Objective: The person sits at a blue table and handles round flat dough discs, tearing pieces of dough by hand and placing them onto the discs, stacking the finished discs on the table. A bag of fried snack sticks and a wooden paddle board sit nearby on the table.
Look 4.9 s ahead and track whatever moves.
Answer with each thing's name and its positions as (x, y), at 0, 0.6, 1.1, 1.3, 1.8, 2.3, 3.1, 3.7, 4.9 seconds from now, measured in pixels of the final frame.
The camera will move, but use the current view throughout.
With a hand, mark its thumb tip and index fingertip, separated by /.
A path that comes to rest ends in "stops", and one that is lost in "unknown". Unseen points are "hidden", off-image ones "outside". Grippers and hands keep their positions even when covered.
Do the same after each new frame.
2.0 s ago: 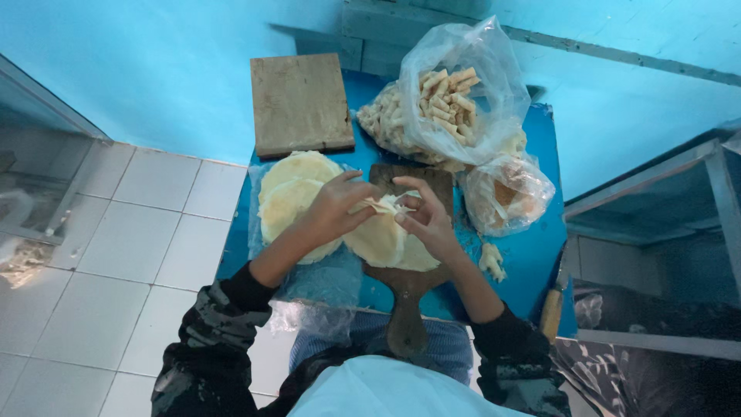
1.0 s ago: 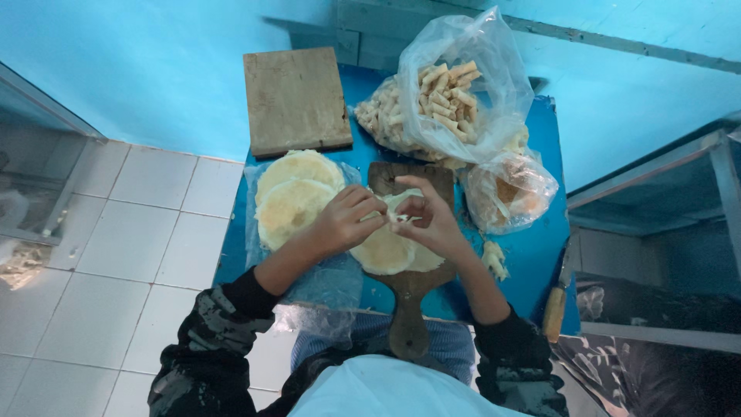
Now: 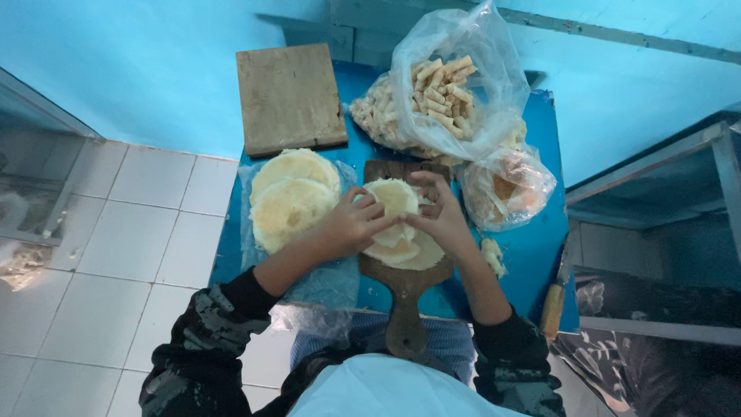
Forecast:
thin round dough sheet: (393, 215) (397, 207) (408, 208) (436, 203) (342, 256) (324, 278) (324, 278) (324, 278) (376, 255)
thin round dough sheet: hidden hidden hidden (342, 213) (305, 217) (399, 259) (408, 227) (411, 217) (411, 217)
left hand: (374, 241)/(393, 220) (343, 214)/(358, 210) (313, 209)/(328, 198) (280, 211)/(301, 201) (289, 191)/(296, 184) (402, 222)/(405, 215) (386, 197)/(390, 181) (373, 216)/(372, 201) (385, 238)/(375, 224)
right hand: (407, 216)/(417, 177) (435, 205)/(449, 166) (469, 203)/(481, 164) (480, 202)/(495, 165) (380, 244)/(378, 209) (413, 245)/(439, 185) (436, 211)/(447, 175) (409, 255)/(409, 223) (396, 254)/(408, 217)

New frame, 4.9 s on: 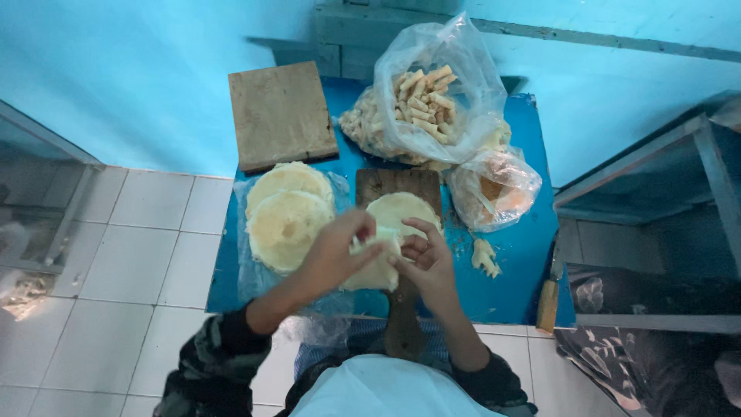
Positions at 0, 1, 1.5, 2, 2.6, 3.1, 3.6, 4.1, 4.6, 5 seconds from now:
thin round dough sheet: (373, 262) (377, 254) (444, 263) (456, 315) (472, 245) (444, 270) (476, 279) (431, 220) (422, 218) (411, 236)
thin round dough sheet: hidden hidden (311, 254) (415, 312) (404, 226) (398, 226) (394, 247) (394, 247) (394, 247) hidden
left hand: (381, 245)/(370, 231) (335, 244)/(337, 242) (267, 226)/(273, 223) (403, 291)/(412, 259) (392, 195)/(391, 185) (373, 249)/(376, 246) (401, 259)/(399, 250) (424, 232)/(413, 214) (393, 198)/(396, 197) (399, 213)/(397, 206)
right hand: (393, 260)/(402, 223) (413, 254)/(422, 228) (487, 265)/(501, 242) (435, 290)/(460, 203) (452, 208)/(473, 156) (432, 262)/(422, 222) (478, 233)/(486, 188) (432, 226)/(489, 184) (454, 230)/(506, 193) (443, 239)/(472, 205)

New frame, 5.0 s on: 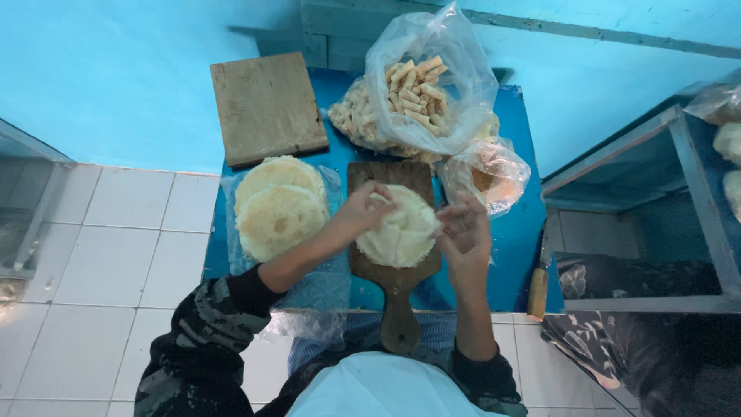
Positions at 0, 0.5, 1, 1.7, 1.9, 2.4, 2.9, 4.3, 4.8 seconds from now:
thin round dough sheet: (402, 229) (396, 241) (401, 225) (396, 240) (396, 231) (456, 214) (404, 246) (396, 242) (393, 243)
thin round dough sheet: hidden hidden hidden hidden hidden (307, 213) (325, 228) stops
left hand: (390, 206)/(387, 200) (402, 229)/(399, 224) (377, 210)/(371, 212) (394, 242)/(384, 229) (372, 216)/(362, 216) (300, 193)/(300, 193) (396, 249)/(402, 221) (397, 225)/(394, 220) (395, 228)/(399, 222)
right hand: (435, 231)/(462, 197) (410, 251)/(423, 218) (435, 233)/(446, 232) (408, 241)/(423, 208) (434, 226)/(447, 205) (476, 220)/(493, 203) (427, 234)/(440, 205) (406, 255)/(417, 227) (402, 238)/(430, 213)

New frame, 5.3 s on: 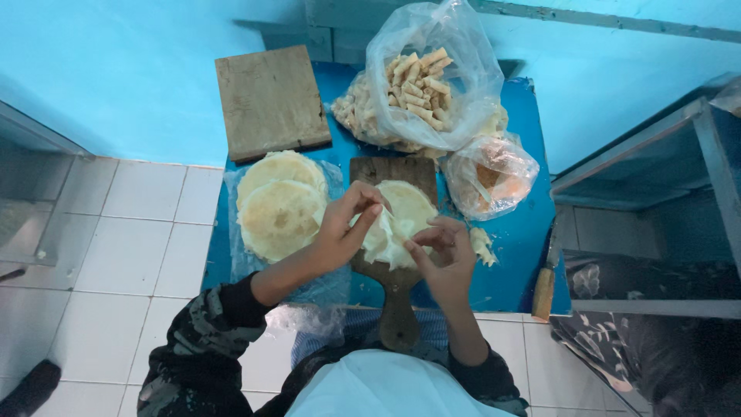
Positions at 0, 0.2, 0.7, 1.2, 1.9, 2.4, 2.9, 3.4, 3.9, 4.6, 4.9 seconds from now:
thin round dough sheet: (390, 240) (396, 241) (397, 243) (403, 265) (411, 270) (394, 286) (399, 285) (397, 285) (419, 274) (448, 264) (435, 254)
thin round dough sheet: hidden hidden hidden hidden hidden hidden hidden hidden (367, 259) (341, 243) (336, 278)
left hand: (377, 207)/(379, 203) (378, 205)/(377, 203) (393, 208)/(391, 206) (406, 246)/(404, 233) (391, 248)/(390, 239) (392, 256)/(398, 243) (401, 274)/(402, 258) (396, 268)/(410, 246) (363, 245)/(363, 237) (325, 250)/(358, 218) (354, 235)/(378, 205)
right hand: (409, 244)/(433, 221) (411, 245)/(433, 222) (396, 260)/(426, 239) (414, 268)/(434, 220) (439, 261)/(457, 225) (404, 282)/(419, 223) (429, 266)/(437, 219) (412, 277)/(432, 227) (467, 246)/(500, 222) (464, 233)/(486, 208) (450, 223)/(471, 195)

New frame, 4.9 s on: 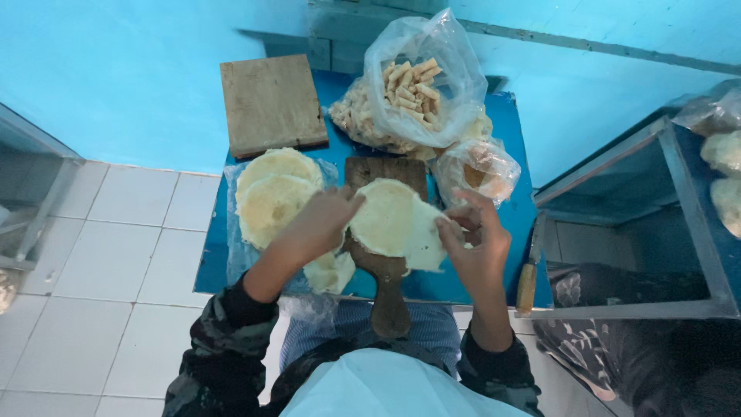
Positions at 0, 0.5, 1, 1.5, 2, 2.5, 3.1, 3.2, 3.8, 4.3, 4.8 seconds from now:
thin round dough sheet: (426, 237) (404, 252) (392, 225) (388, 215) (387, 205) (387, 205) (387, 205) (387, 205) (387, 205) (387, 205) hidden
thin round dough sheet: (329, 271) (329, 271) (329, 271) (329, 271) (329, 271) (336, 276) (352, 262) (356, 248) (400, 229) (403, 251) (400, 205)
left hand: (346, 235)/(371, 206) (391, 246)/(386, 233) (379, 205)/(375, 190) (360, 195)/(365, 181) (348, 228)/(345, 218) (324, 275)/(325, 260) (361, 261)/(348, 251) (363, 247)/(349, 242) (366, 223)/(365, 215) (400, 246)/(396, 240) (390, 177)/(386, 173)
right hand: (440, 221)/(459, 194) (434, 244)/(440, 209) (418, 219)/(423, 175) (413, 208)/(416, 170) (377, 267)/(368, 231) (344, 295)/(344, 259) (381, 251)/(398, 221) (387, 250)/(405, 222) (448, 229)/(457, 207) (426, 245)/(436, 198) (445, 185)/(460, 159)

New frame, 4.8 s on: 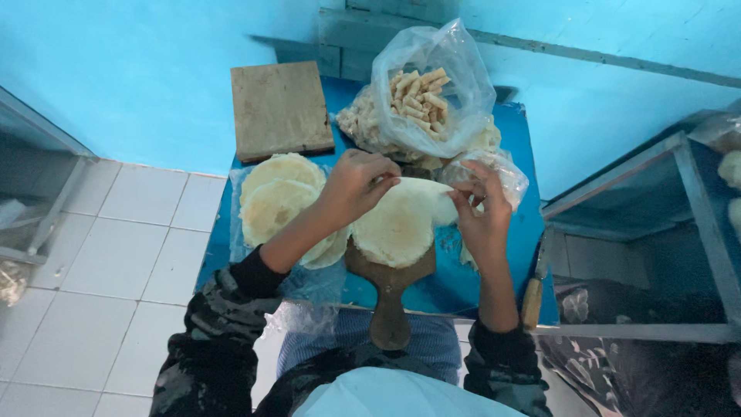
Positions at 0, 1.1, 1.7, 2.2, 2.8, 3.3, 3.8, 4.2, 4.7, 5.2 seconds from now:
thin round dough sheet: (328, 248) (327, 231) (339, 231) (386, 250) (392, 224) (388, 219) stops
stack of round dough sheets: (281, 215) (281, 215) (281, 215) (281, 215) (281, 215) (281, 215) (281, 215) (289, 221) (329, 262) (357, 246)
left hand: (395, 185)/(392, 181) (328, 227)/(319, 195) (342, 224)/(340, 214) (388, 254)/(385, 226) (380, 209)/(378, 195) (372, 214)/(368, 194) (324, 219)/(322, 212) (297, 211)/(284, 183) (322, 243)/(315, 230) (356, 232)/(358, 234)
right hand: (451, 195)/(467, 169) (432, 267)/(429, 245) (418, 257)/(419, 241) (417, 249)/(427, 214) (427, 217)/(439, 183) (411, 244)/(419, 211) (398, 253)/(401, 224) (396, 262)/(402, 235) (374, 278)/(386, 231) (381, 233)/(391, 207)

